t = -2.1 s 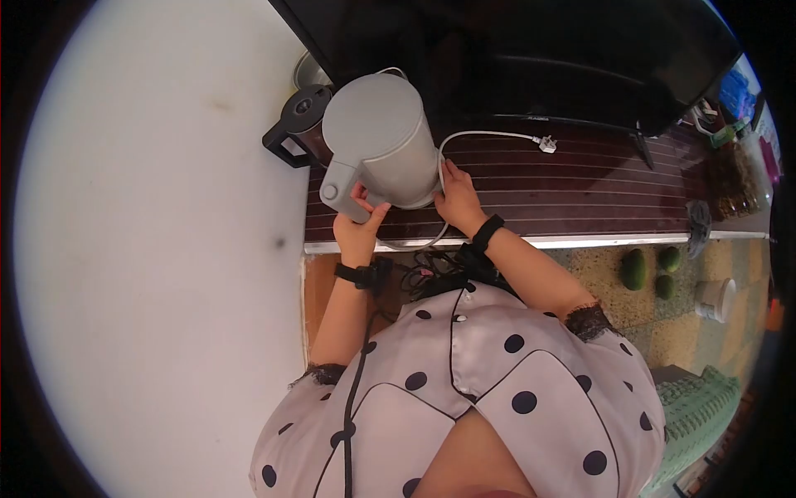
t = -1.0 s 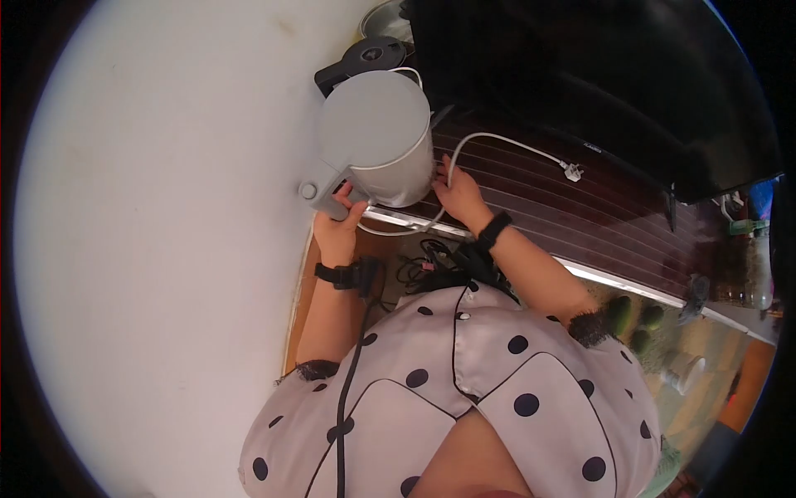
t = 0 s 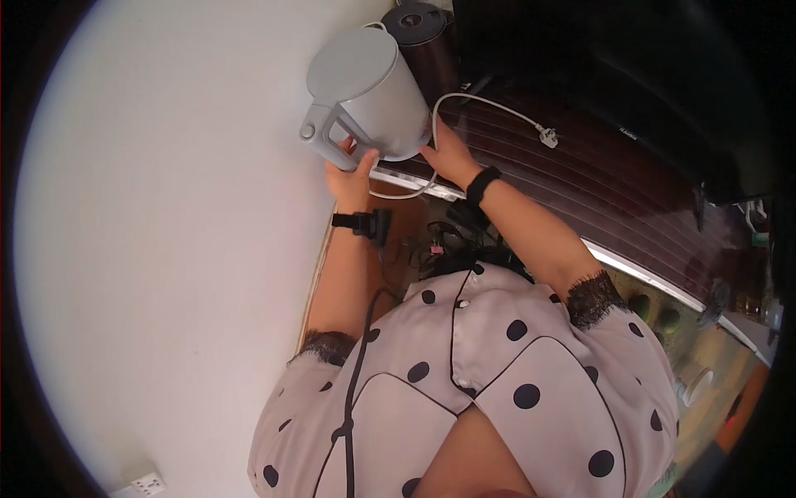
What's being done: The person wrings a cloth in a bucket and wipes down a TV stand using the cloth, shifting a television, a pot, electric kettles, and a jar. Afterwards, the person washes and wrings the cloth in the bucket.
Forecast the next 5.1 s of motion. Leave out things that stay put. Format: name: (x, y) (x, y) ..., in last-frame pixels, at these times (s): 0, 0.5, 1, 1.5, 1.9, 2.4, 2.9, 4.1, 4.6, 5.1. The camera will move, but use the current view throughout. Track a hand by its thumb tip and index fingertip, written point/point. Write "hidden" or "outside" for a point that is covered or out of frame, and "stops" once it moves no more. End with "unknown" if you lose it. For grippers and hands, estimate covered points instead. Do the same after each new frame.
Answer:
grey cloth: (715, 303) (715, 303) (715, 303) (715, 303) (715, 303) (715, 303) (715, 303) (715, 303) (721, 285) (719, 212)
left hand: (372, 152)/(352, 146) (369, 196)/(352, 184) (315, 118)/(310, 117) (315, 110)/(309, 110) (305, 115)/(308, 101) (383, 165)/(353, 147) (359, 146)/(340, 128) (372, 146)/(380, 140) (476, 181)/(469, 179) (518, 194)/(511, 186)
right hand: (422, 145)/(434, 110) (347, 178)/(330, 175) (322, 19)/(344, 36) (379, 19)/(386, 16) (368, 14)/(383, 10) (436, 34)/(428, 16) (446, 98)/(448, 89) (618, 214)/(622, 197) (717, 288)/(733, 288) (714, 210)/(718, 195)

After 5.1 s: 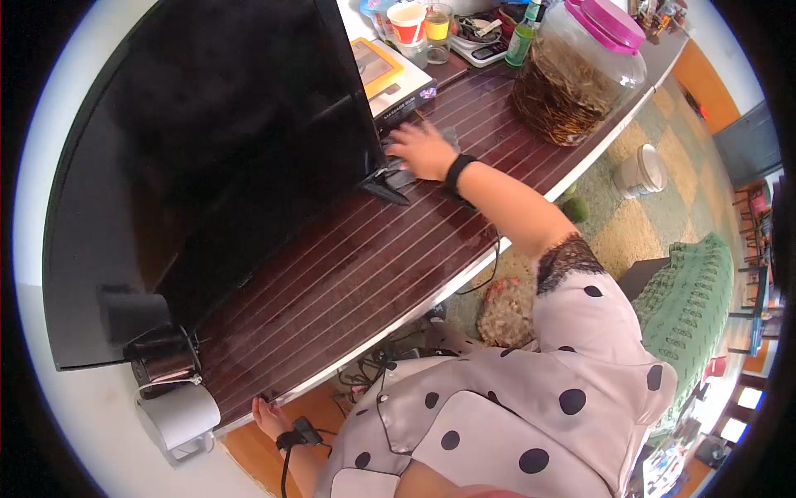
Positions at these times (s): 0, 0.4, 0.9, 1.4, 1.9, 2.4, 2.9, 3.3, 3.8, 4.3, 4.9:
grey cloth: (417, 152) (483, 88) (478, 149) (313, 326) (315, 383) (494, 224) (528, 170) stops
left hand: (259, 400)/(255, 398) (260, 401)/(256, 399) (260, 404)/(255, 399) (272, 441)/(270, 434) (276, 442)/(276, 434) (335, 372)/(336, 363) (550, 180)/(535, 131) (570, 98)/(519, 67) (541, 86)/(509, 69) (540, 64)/(519, 51) (512, 61)/(514, 57)
right hand: (407, 164)/(392, 147) (484, 93)/(486, 88) (481, 154)/(491, 147) (327, 330)/(322, 314) (330, 385)/(310, 377) (498, 229)/(498, 205) (618, 115)/(613, 118) (609, 89)/(587, 90) (611, 105)/(589, 102) (613, 114)/(593, 114) (596, 121)/(580, 115)

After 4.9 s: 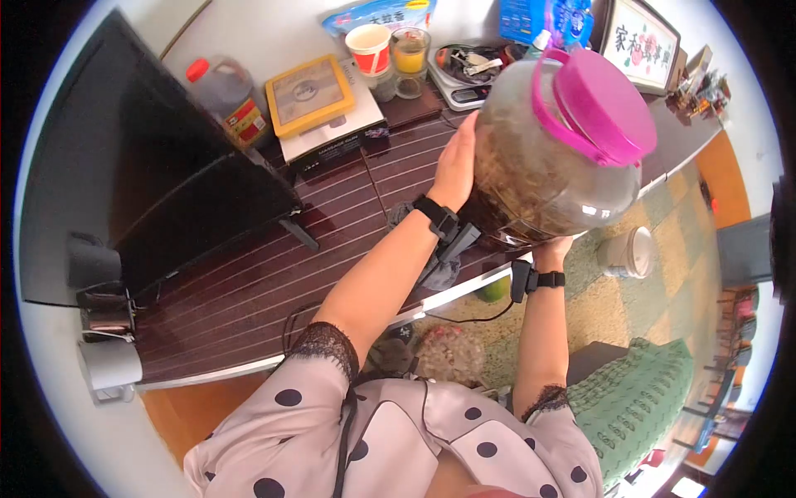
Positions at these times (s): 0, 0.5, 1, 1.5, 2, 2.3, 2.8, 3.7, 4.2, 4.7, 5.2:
grey cloth: (438, 256) (438, 256) (438, 256) (438, 256) (438, 256) (438, 256) (438, 256) (562, 216) (471, 207) (481, 264) (283, 381)
large jar with pink lid: (556, 152) (451, 127) (417, 133) (387, 138) (364, 150) (355, 149) (355, 150) (367, 176) stops
left hand: (462, 123)/(479, 114) (329, 146)/(358, 127) (373, 245)/(333, 210) (355, 239)/(321, 207) (322, 235)/(315, 204) (317, 235)/(319, 215) (345, 241)/(340, 223) (309, 330)/(294, 301) (327, 339)/(320, 310) (254, 349)/(251, 325) (249, 370)/(256, 350)
right hand: (570, 212)/(555, 199) (501, 191)/(488, 183) (480, 185)/(461, 177) (461, 198)/(442, 183) (442, 212)/(438, 189) (439, 213)/(441, 191) (390, 243)/(435, 220) (559, 235)/(588, 220) (466, 233)/(457, 210) (471, 292)/(477, 272) (308, 388)/(295, 383)

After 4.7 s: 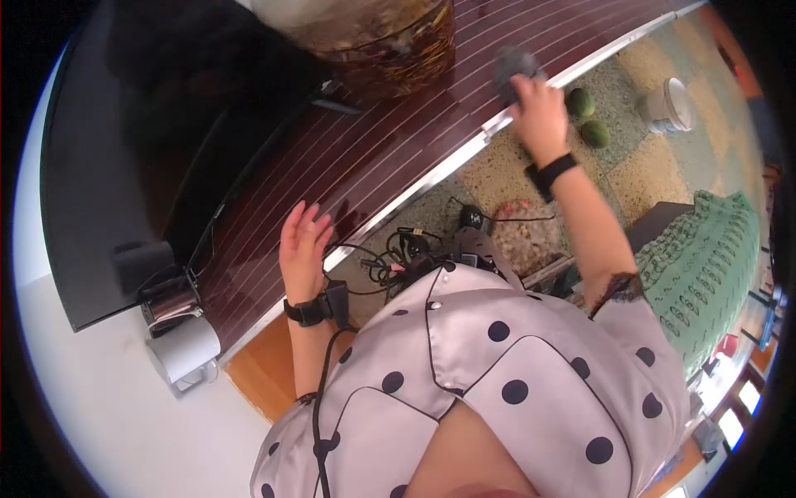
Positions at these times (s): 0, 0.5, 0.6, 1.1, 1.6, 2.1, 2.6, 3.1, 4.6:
grey cloth: (517, 72) (352, 238) (379, 238) (553, 351) hidden hidden hidden (708, 148) (679, 72)
left hand: (312, 224)/(304, 204) (310, 247)/(314, 225) (330, 242)/(337, 221) (539, 182)/(544, 169) (688, 148)/(688, 140) (717, 90)/(715, 88) (695, 30)/(690, 25) (709, 79)/(696, 69) (730, 98)/(723, 92)
right hand: (519, 105)/(517, 80) (382, 258)/(366, 253) (417, 256)/(404, 252) (562, 338)/(561, 340) (582, 321)/(586, 317) (665, 248)/(664, 247) (711, 192)/(704, 193) (715, 137)/(711, 146) (692, 71)/(687, 72)

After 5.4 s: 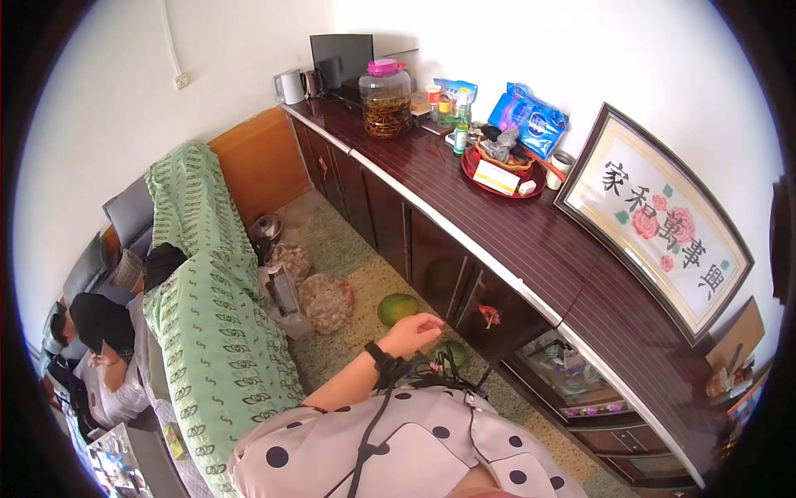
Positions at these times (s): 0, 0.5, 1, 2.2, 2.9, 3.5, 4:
grey cloth: hidden hidden hidden hidden hidden (543, 349) (488, 313)
left hand: (438, 333)/(440, 324) (430, 337)/(433, 329) (431, 340)/(433, 332) (428, 338)/(432, 330) (434, 335)/(437, 326) (481, 316)/(488, 288) (459, 289)/(460, 281)

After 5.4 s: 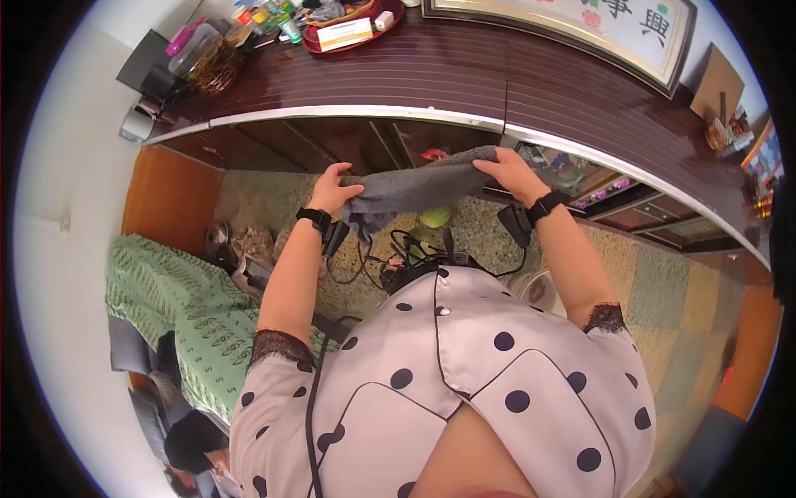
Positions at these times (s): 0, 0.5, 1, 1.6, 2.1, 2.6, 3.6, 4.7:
grey cloth: (417, 190) (436, 220) (479, 248) (542, 300) (560, 332) (566, 340) (587, 300) (533, 292)
left hand: (364, 188)/(353, 168) (371, 195)/(367, 189) (435, 203)/(436, 200) (488, 269)/(484, 274) (516, 325)/(510, 329) (451, 314)/(452, 320) (491, 306)/(483, 301) (537, 298)/(533, 296)
right hand: (477, 161)/(472, 160) (483, 234)/(498, 221) (500, 295)/(502, 298) (569, 328)/(571, 326) (591, 347)/(584, 346) (571, 337)/(568, 333) (588, 306)/(587, 306) (544, 291)/(544, 288)

